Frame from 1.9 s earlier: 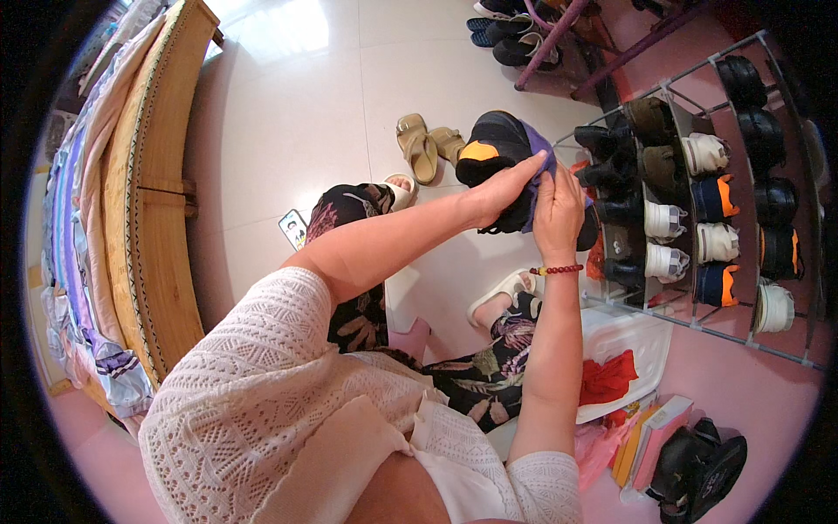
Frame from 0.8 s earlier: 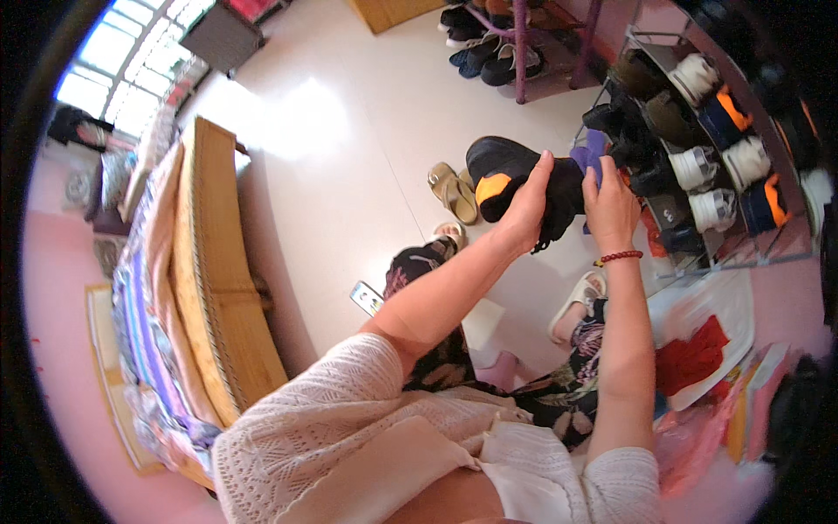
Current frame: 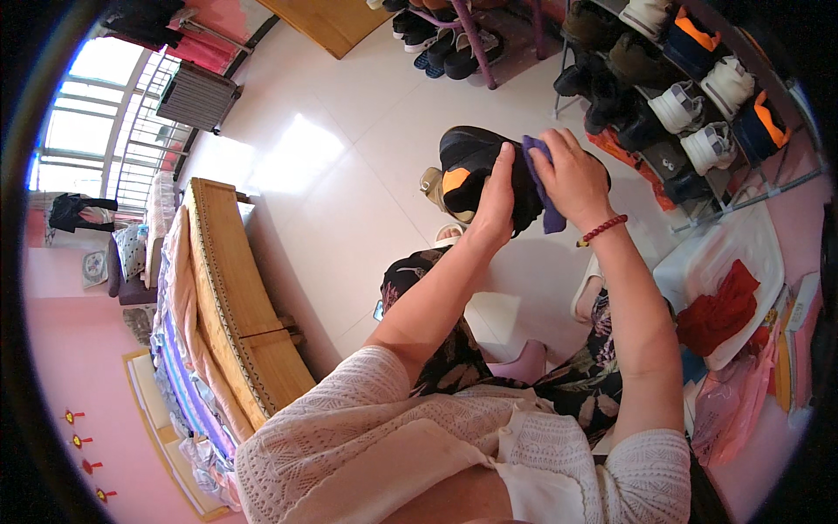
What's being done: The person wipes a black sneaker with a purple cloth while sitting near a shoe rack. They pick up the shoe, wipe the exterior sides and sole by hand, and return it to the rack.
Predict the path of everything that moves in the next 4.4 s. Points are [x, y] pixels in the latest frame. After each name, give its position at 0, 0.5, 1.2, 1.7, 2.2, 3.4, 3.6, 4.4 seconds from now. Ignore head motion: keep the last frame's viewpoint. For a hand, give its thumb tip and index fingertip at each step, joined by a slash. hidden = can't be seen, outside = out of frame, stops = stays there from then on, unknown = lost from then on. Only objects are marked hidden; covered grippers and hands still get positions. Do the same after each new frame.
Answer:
black sneaker with orange heel: [519, 177] [525, 182] [521, 175] [508, 153] [529, 146] [526, 167] [535, 170] [522, 171]
purple cloth: [542, 181] [534, 162] [533, 160] [580, 158] [612, 159] [600, 167] [594, 158] [522, 144]
left hand: [502, 143]/[533, 157] [507, 142]/[535, 153] [500, 137]/[524, 146] [473, 126]/[508, 127] [526, 180]/[540, 165] [536, 189]/[537, 173] [527, 163]/[545, 157] [512, 156]/[529, 147]
right hand: [539, 152]/[549, 142] [521, 150]/[532, 148] [516, 140]/[526, 137] [570, 131]/[596, 111] [603, 126]/[625, 108] [590, 131]/[610, 109] [590, 124]/[604, 102] [533, 172]/[525, 134]

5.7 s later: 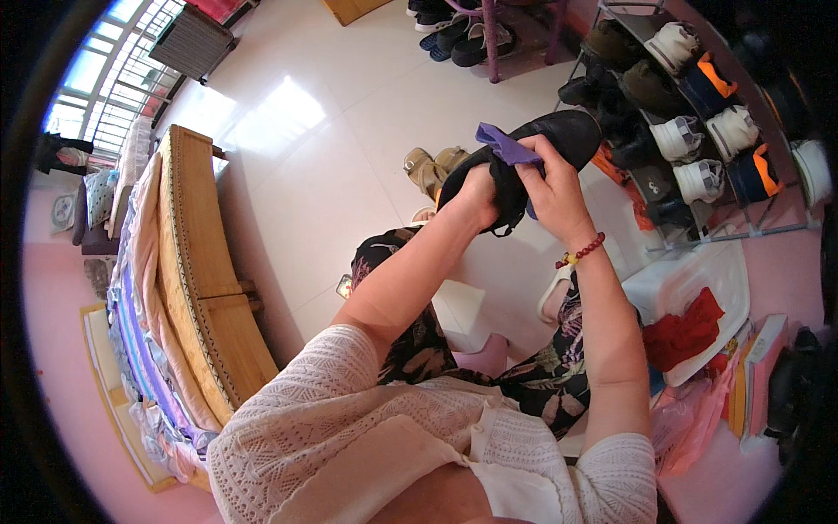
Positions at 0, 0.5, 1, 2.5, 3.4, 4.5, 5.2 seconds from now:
black sneaker with orange heel: [516, 173] [516, 166] [506, 178] [523, 173] [523, 173] [531, 168] [520, 191]
purple cloth: [511, 151] [590, 118] [510, 153] [610, 116] [619, 116] [594, 121] [546, 138]
left hand: [509, 152]/[527, 157] [516, 154]/[532, 148] [506, 160]/[520, 160] [529, 174]/[537, 173] [519, 166]/[530, 164] [543, 182]/[551, 169] [498, 150]/[533, 159]
right hand: [520, 159]/[519, 150] [580, 132]/[590, 115] [519, 163]/[520, 157] [611, 137]/[613, 129] [623, 126]/[631, 128] [594, 120]/[593, 115] [550, 155]/[558, 139]

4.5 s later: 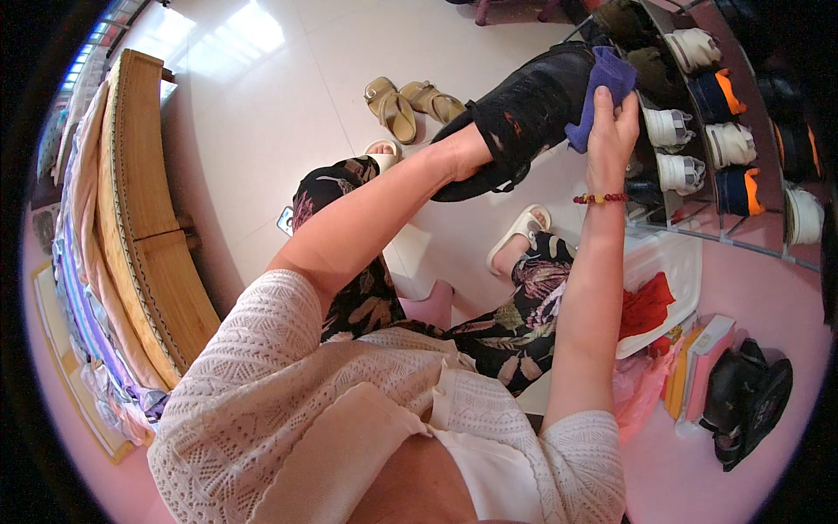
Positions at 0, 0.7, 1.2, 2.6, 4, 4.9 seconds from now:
black sneaker with orange heel: [521, 118] [508, 139] [503, 131] [503, 94] [502, 130] [479, 70]
purple cloth: [602, 89] [551, 92] [528, 109] [531, 125] [530, 130] [519, 110]
left hand: [534, 135]/[542, 123] [493, 91]/[530, 109] [500, 89]/[531, 109] [514, 80]/[532, 92] [514, 145]/[519, 137] [490, 60]/[510, 63]
right hand: [603, 88]/[601, 83] [550, 109]/[563, 96] [528, 120]/[536, 110] [505, 125]/[534, 111] [532, 117]/[532, 123] [471, 127]/[518, 94]

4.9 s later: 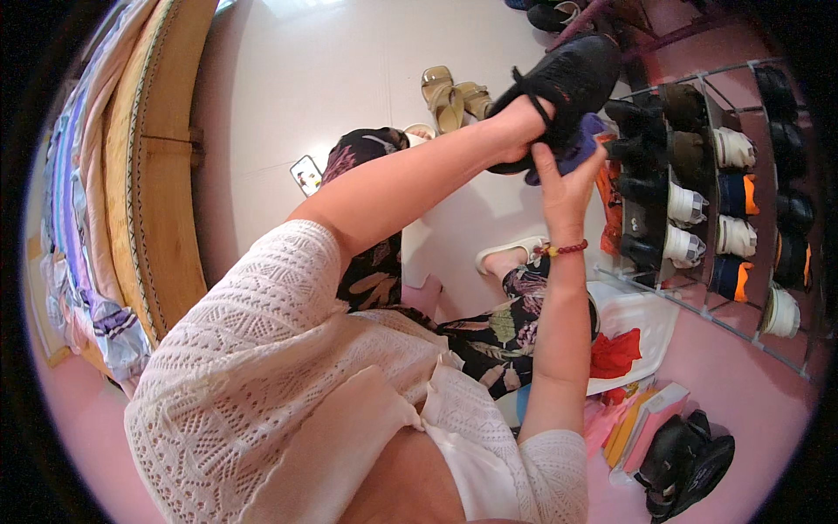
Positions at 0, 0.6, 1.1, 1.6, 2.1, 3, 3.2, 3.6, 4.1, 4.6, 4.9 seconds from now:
black sneaker with orange heel: [560, 100] [527, 126] [499, 125] [498, 128] [505, 94] [558, 124] [543, 122] [542, 125] [543, 136] [530, 131] [524, 138]
purple cloth: [580, 147] hidden hidden hidden hidden [612, 109] [617, 128] [612, 122] [609, 128] [598, 134] [592, 132]
left hand: [574, 96]/[587, 105] [357, 88]/[374, 81] [322, 231]/[321, 205] [318, 178]/[303, 168] [570, 136]/[565, 122] [610, 170]/[594, 166] [605, 152]/[587, 158] [609, 126]/[592, 157] [605, 143]/[582, 172] [591, 121]/[579, 143] [584, 126]/[583, 152]
right hand: [537, 146]/[582, 133] [562, 136]/[575, 120] [534, 133]/[540, 118] [534, 133]/[540, 120] [566, 120]/[569, 106] [627, 118]/[621, 119] [625, 129]/[621, 127] [608, 141]/[617, 129] [612, 141]/[609, 141] [590, 150]/[598, 138] [587, 144]/[595, 134]

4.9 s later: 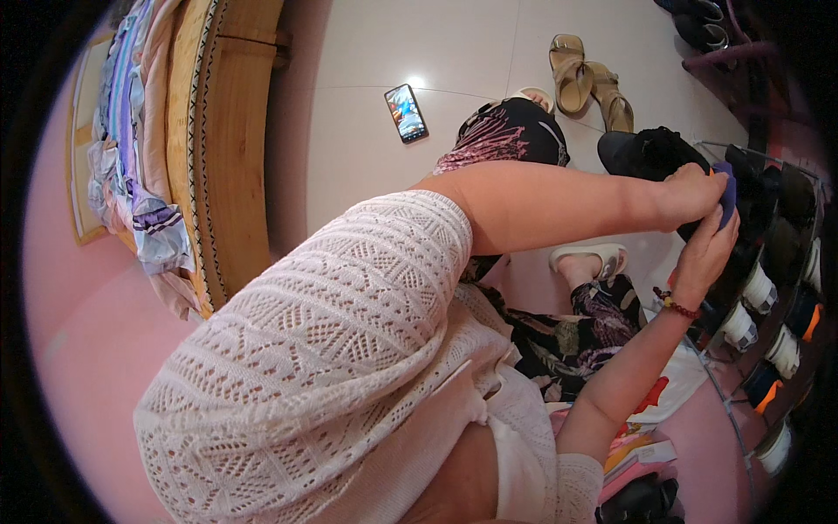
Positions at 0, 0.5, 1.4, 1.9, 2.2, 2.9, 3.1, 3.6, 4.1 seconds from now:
black sneaker with orange heel: [659, 160] [663, 148] [684, 174] [694, 157] [686, 164] [678, 170] [678, 167] [671, 157] [676, 164]
purple cloth: [725, 193] [726, 190] [740, 215] [686, 223] [735, 216] [708, 245] [710, 235] [688, 231] [734, 201]
left hand: [720, 182]/[707, 203] [721, 164]/[721, 191] [718, 159]/[719, 183] [705, 119]/[711, 144] [712, 139]/[710, 161] [740, 206]/[726, 223] [736, 197]/[725, 219] [739, 187]/[726, 196] [730, 184]/[724, 197]
right hand: [719, 204]/[726, 194] [720, 205]/[729, 192] [747, 214]/[758, 216] [689, 217]/[694, 208] [739, 219]/[747, 216] [728, 233]/[732, 227] [730, 223]/[736, 221] [707, 219]/[715, 216] [714, 206]/[731, 204]

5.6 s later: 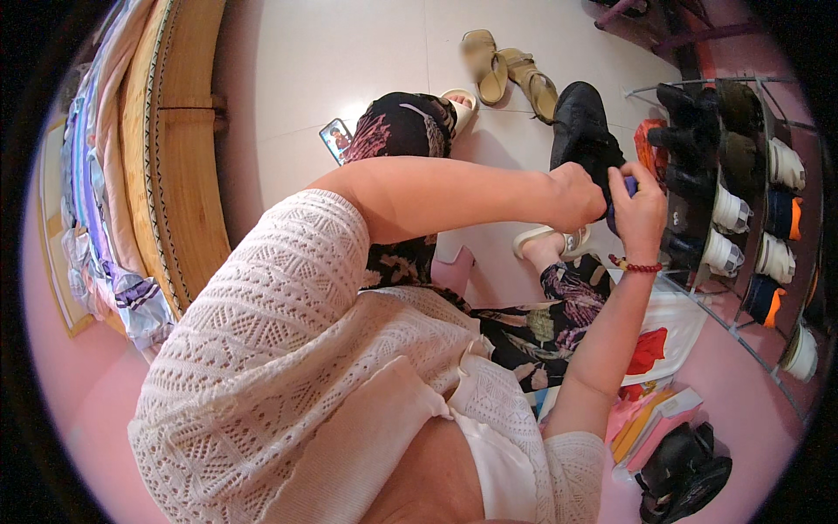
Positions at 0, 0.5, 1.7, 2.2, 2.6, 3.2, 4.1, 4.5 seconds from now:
black sneaker with orange heel: [585, 144] [597, 154] [609, 175] [617, 154] [617, 160] [620, 161] [608, 158] [610, 156]
purple cloth: [626, 190] [625, 210] [648, 193] [645, 184] [648, 186] [657, 189] [640, 181] [628, 225]
left hand: [571, 219]/[571, 216] [585, 225]/[580, 224] [644, 160]/[638, 163] [611, 180]/[609, 172] [633, 172]/[625, 147] [627, 129]/[627, 113] [607, 165]/[609, 159] [622, 202]/[623, 188]
right hand: [614, 170]/[619, 170] [609, 172]/[631, 178] [642, 180]/[650, 178] [637, 172]/[645, 174] [639, 172]/[647, 175] [646, 173]/[655, 174] [632, 169]/[641, 176] [639, 174]/[656, 168]

